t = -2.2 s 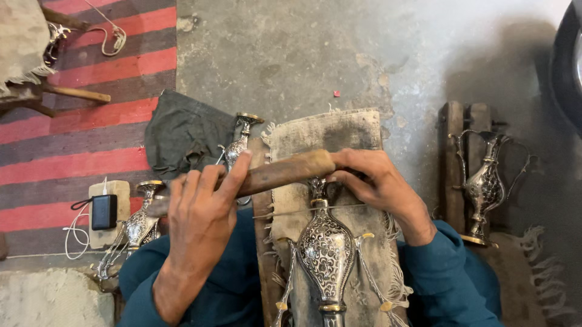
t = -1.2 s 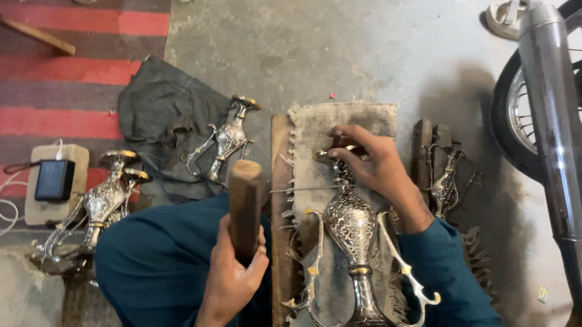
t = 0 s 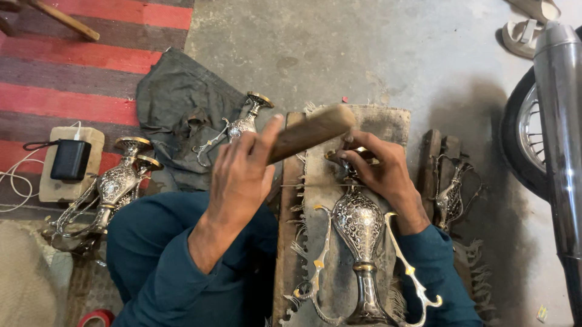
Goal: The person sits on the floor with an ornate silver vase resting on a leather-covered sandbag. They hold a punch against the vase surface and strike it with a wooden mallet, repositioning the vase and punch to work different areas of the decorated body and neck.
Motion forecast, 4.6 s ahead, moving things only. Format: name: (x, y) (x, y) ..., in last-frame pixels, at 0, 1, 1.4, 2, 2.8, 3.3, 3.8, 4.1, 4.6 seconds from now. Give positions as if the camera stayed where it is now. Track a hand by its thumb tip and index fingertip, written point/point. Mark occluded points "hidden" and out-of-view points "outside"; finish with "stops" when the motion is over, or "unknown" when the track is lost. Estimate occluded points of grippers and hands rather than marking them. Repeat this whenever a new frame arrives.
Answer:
wooden stick mallet: (284, 144) (288, 147) (292, 134) (280, 132) (295, 102) (293, 101) (291, 105) (275, 129) (272, 129)
left hand: (269, 163)/(277, 119) (269, 178)/(277, 127) (274, 152)/(290, 107) (266, 133)/(300, 101) (264, 132)/(297, 102) (261, 136)/(294, 103) (274, 141)/(281, 90) (259, 141)/(287, 102) (259, 150)/(275, 106)

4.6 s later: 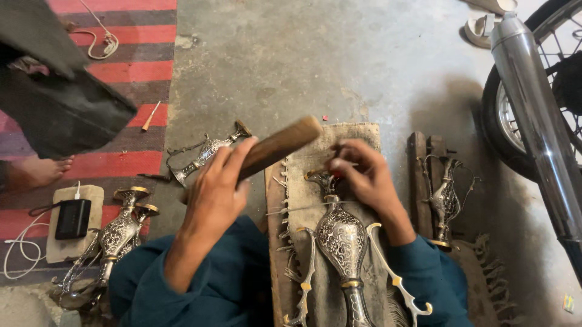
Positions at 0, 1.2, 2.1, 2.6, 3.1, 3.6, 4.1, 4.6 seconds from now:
wooden stick mallet: (255, 160) (277, 148) (262, 144) (271, 133) (252, 145) (235, 224) (264, 219) (272, 214)
small metal punch with red tip: (335, 162) (344, 168) (343, 168) (342, 167) (346, 164) (330, 157) (313, 160) (312, 163)
left hand: (247, 181)/(253, 139) (265, 170)/(281, 129) (251, 147)/(280, 118) (253, 151)/(277, 112) (241, 152)/(270, 122) (266, 248)/(249, 218) (270, 253)/(247, 211) (277, 244)/(251, 205)
right hand: (335, 164)/(333, 149) (340, 173)/(344, 151) (339, 173)/(346, 150) (338, 173)/(342, 150) (346, 166)/(347, 146) (328, 166)/(325, 143) (318, 167)/(309, 152) (317, 170)/(308, 156)

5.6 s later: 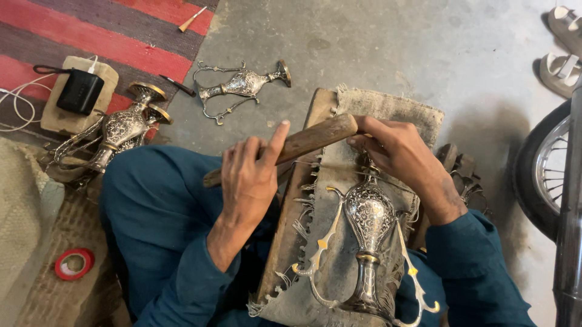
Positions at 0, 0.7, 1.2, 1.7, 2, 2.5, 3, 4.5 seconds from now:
wooden stick mallet: (282, 152) (275, 143) (281, 149) (273, 143) (291, 138) (290, 137) (296, 125) (291, 119)
small metal punch with red tip: hidden (355, 127) (354, 131) (357, 128) (364, 130) (364, 133) (372, 129) (374, 129)
left hand: (271, 162)/(281, 123) (267, 165)/(269, 119) (273, 164)/(272, 118) (269, 166)/(273, 117) (280, 172)/(277, 121) (275, 149)/(292, 105) (278, 157)/(284, 104) (273, 152)/(280, 102)
right hand: (351, 142)/(352, 126) (355, 136)/(351, 114) (356, 138)/(352, 119) (358, 136)/(355, 115) (365, 136)/(368, 115) (361, 137)/(366, 118) (371, 136)/(377, 115) (374, 135)/(379, 120)

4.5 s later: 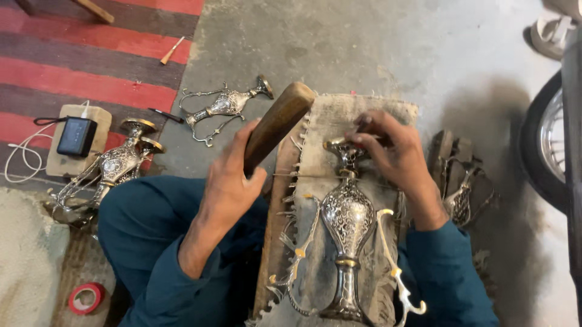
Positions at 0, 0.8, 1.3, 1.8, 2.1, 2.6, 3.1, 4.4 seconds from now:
wooden stick mallet: (271, 133) (297, 134) (288, 131) (285, 130) (282, 123) (294, 135) (308, 126) (297, 133)
small metal punch with red tip: (356, 129) (354, 133) (352, 136) (351, 134) (355, 132) (355, 136) (355, 139) (354, 142)
left hand: (259, 167)/(256, 119) (280, 147)/(302, 95) (268, 141)/(296, 96) (263, 140)/(287, 98) (263, 155)/(271, 104) (275, 147)/(304, 103) (281, 135)/(308, 94) (273, 162)/(286, 108)
right hand: (358, 135)/(360, 120) (354, 142)/(354, 127) (349, 143)/(352, 130) (348, 142)/(347, 126) (353, 140)/(354, 121) (353, 146)/(353, 136) (353, 146)/(353, 134) (357, 149)/(358, 131)

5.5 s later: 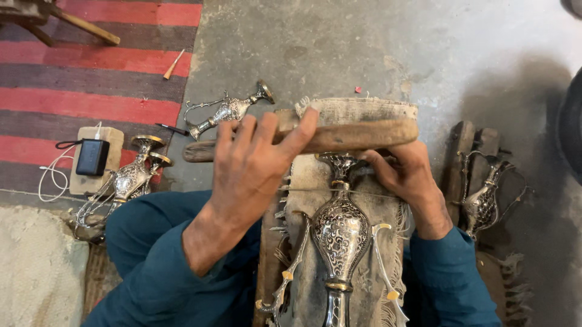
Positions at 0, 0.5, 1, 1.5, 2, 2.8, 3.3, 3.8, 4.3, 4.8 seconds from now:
wooden stick mallet: (302, 141) (301, 140) (296, 145) (310, 142) (338, 130) (331, 136) (310, 133) (317, 140) (337, 132) (313, 139)
left hand: (283, 140)/(317, 107) (277, 146)/(304, 107) (271, 158)/(293, 112) (281, 168)/(295, 115) (297, 128)/(341, 94) (305, 135)/(337, 97) (288, 133)/(320, 101) (287, 167)/(302, 118) (287, 142)/(319, 101) (284, 135)/(320, 105)
right hand: (368, 153)/(365, 136) (363, 154)/(361, 149) (365, 157)/(359, 150) (370, 155)/(371, 140) (374, 151)/(370, 143) (368, 156)/(365, 144) (368, 156)/(366, 145) (373, 157)/(376, 144) (369, 162)/(377, 150) (370, 163)/(374, 153)

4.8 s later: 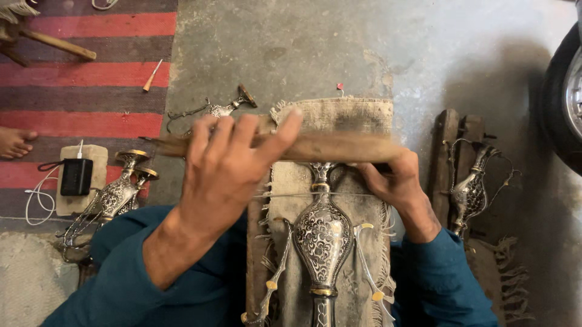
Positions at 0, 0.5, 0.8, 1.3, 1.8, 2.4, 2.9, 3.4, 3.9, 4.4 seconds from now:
wooden stick mallet: (282, 147) (266, 144) (285, 151) (265, 147) (231, 174) (239, 296) (239, 296) hidden hidden hidden
ornate two-handled silver vase: (323, 241) (323, 241) (323, 241) (323, 241) (323, 241) (323, 241) (323, 241) (323, 241) (333, 221) outside
thin gray cord: (322, 193) (322, 193) (322, 193) (322, 193) (322, 193) (322, 193) (325, 189) (366, 185) (314, 193) (306, 174)
left hand: (263, 141)/(293, 109) (255, 140)/(287, 110) (262, 145)/(289, 115) (256, 146)/(285, 115) (214, 213)/(213, 177) (226, 283)/(233, 260) (246, 301)/(252, 272) (301, 298)/(305, 260) (363, 242)/(350, 187) (259, 322)/(299, 303)
right hand: (356, 160)/(359, 150) (356, 159)/(353, 151) (366, 162)/(352, 153) (367, 164)/(358, 154) (430, 140)/(442, 130) (365, 187)/(369, 164) (364, 187)/(373, 164) (471, 129)/(465, 128) (341, 115)/(334, 104) (362, 114)/(358, 97)

